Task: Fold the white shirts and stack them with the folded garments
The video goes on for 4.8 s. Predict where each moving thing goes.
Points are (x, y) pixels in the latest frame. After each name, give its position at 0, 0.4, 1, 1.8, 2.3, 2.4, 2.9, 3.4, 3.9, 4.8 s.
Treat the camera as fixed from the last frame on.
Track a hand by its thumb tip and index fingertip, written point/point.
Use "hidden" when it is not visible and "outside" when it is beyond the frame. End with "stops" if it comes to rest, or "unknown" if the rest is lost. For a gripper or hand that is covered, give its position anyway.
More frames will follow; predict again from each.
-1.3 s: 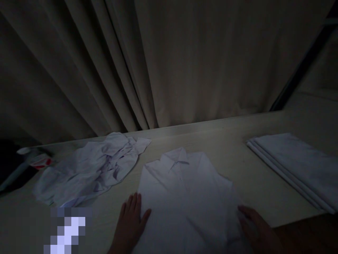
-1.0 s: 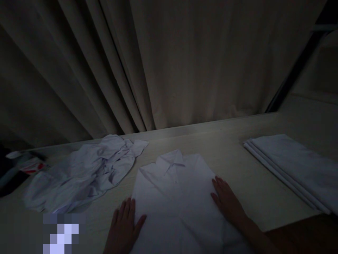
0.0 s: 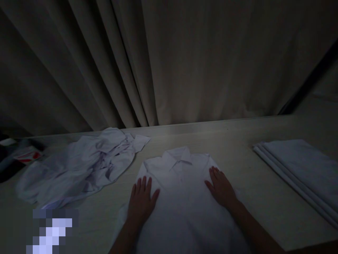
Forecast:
white collared shirt: (185, 224) (185, 224) (184, 191) (186, 195) (186, 197) (186, 197) (185, 193) (184, 193) (184, 196) (184, 197)
left hand: (157, 192)/(150, 179) (157, 178)/(149, 168) (148, 157)/(144, 162) (141, 162)/(141, 164) (156, 160)/(152, 154) (164, 164)/(159, 156) (167, 149)/(164, 152) (167, 149)/(166, 148) (168, 146)/(168, 146) (175, 157)/(170, 150)

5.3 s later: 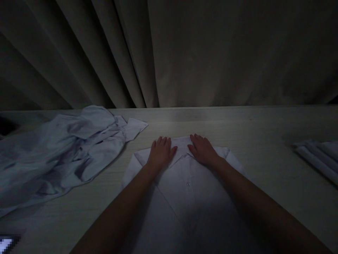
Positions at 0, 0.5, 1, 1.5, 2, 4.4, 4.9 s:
left hand: (175, 147)/(170, 139) (168, 139)/(169, 139) (169, 138)/(166, 138) (180, 154)/(172, 142) (180, 154)/(170, 142) outside unknown
right hand: (190, 144)/(191, 136) (194, 138)/(192, 137) (194, 137)/(193, 136) (190, 149)/(191, 139) (191, 149)/(193, 139) unknown

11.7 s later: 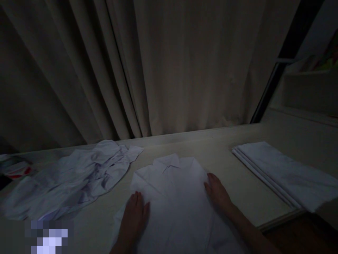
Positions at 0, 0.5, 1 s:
left hand: (147, 206)/(140, 196) (156, 204)/(147, 191) (157, 197)/(147, 186)
right hand: (207, 184)/(208, 176) (199, 183)/(204, 174) (191, 179)/(196, 170)

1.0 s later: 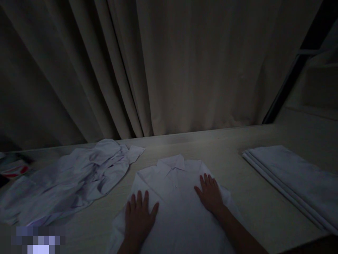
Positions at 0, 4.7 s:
white collared shirt: (180, 222) outside

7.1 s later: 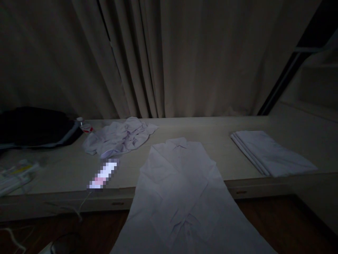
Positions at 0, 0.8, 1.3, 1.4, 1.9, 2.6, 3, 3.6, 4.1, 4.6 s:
white collared shirt: hidden hidden (178, 155) (178, 157) (176, 152) (177, 156) (176, 157) (176, 157) (176, 157) (176, 161)

